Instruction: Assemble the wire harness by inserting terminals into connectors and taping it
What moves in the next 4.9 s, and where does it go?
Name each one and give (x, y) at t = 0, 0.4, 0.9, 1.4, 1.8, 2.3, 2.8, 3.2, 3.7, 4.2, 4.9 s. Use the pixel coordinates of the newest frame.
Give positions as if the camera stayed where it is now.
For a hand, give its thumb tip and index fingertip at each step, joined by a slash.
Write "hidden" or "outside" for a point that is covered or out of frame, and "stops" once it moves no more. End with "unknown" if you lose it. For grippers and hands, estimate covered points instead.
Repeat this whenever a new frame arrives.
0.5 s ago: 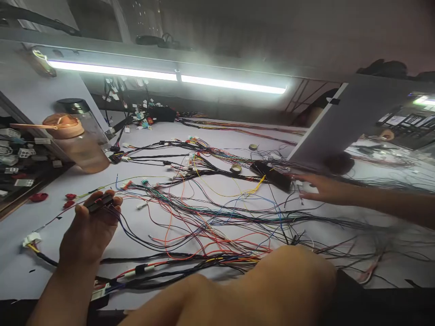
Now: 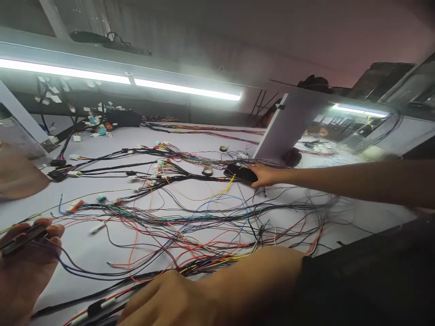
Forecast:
black taped branching wire harness: (185, 175) (185, 175) (185, 175) (184, 175) (184, 178) (184, 165) (187, 180) (187, 183) (187, 184) (187, 184) (181, 178)

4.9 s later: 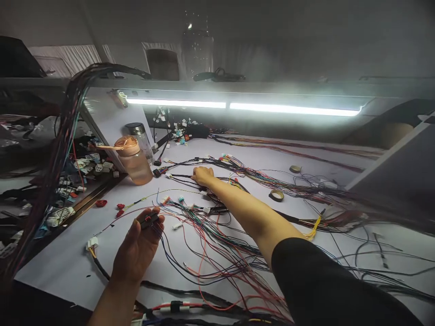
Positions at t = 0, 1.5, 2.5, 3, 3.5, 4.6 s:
black taped branching wire harness: (241, 191) (250, 198) (251, 203) stops
left hand: (137, 222)/(146, 213) (149, 216)/(147, 200) (144, 214)/(154, 206) (145, 212)/(155, 205) (143, 212)/(155, 206) (139, 211)/(151, 208)
right hand: (190, 176)/(194, 174) (172, 202)/(180, 202) (184, 213)/(189, 206) (188, 208)/(187, 202) (188, 208)/(190, 205) (186, 212)/(188, 207)

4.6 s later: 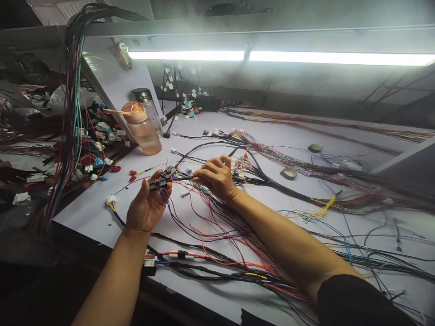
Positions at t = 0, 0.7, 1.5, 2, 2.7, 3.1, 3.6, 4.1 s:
left hand: (146, 174)/(158, 173) (157, 183)/(166, 175) (158, 183)/(168, 176) (156, 183)/(157, 169) (141, 180)/(151, 172) (138, 178)/(153, 174) (179, 188)/(172, 176) (172, 185)/(164, 171)
right hand: (192, 180)/(194, 176) (198, 169)/(197, 167) (197, 168)/(195, 164) (197, 171)/(196, 167) stops

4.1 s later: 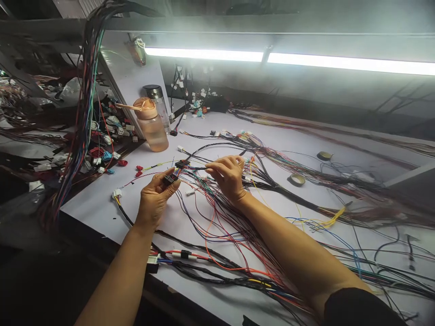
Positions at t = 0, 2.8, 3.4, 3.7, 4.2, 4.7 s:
left hand: (179, 182)/(172, 169) (168, 180)/(172, 172) (170, 180)/(176, 172) stops
right hand: (206, 169)/(206, 167) (171, 199)/(171, 199) (181, 183)/(189, 185) (182, 184)/(189, 185) stops

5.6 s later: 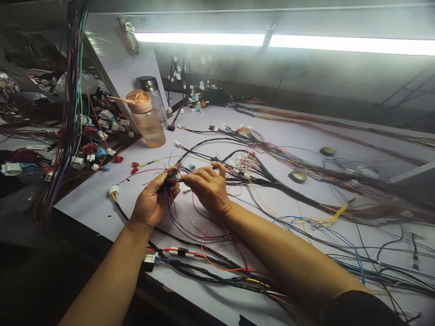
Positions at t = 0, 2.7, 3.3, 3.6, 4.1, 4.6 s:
black connector with loose wires: (170, 180) (151, 183) (143, 183) (145, 184) (146, 185) hidden
black taped branching wire harness: (268, 177) (268, 177) (256, 165) (249, 168) (257, 164) (269, 172)
left hand: (168, 178)/(174, 170) (150, 173)/(153, 167) (139, 171)/(142, 168) (140, 173)/(142, 170) (145, 174)/(146, 172) unknown

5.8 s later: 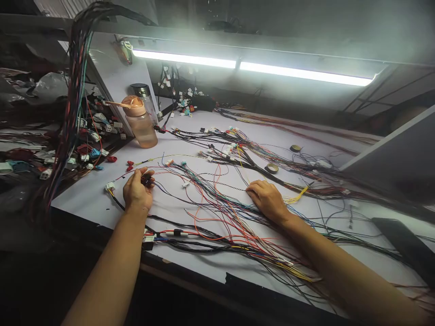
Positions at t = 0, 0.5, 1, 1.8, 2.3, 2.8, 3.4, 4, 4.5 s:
black connector with loose wires: (146, 179) (151, 179) (155, 182) (165, 188) stops
right hand: (249, 192)/(246, 193) (250, 192)/(248, 192) (250, 192)/(248, 191) (244, 223)/(240, 217) (245, 215)/(242, 210) (229, 234)/(223, 216) (231, 204)/(223, 193) (215, 206)/(210, 197) (216, 213)/(210, 210)

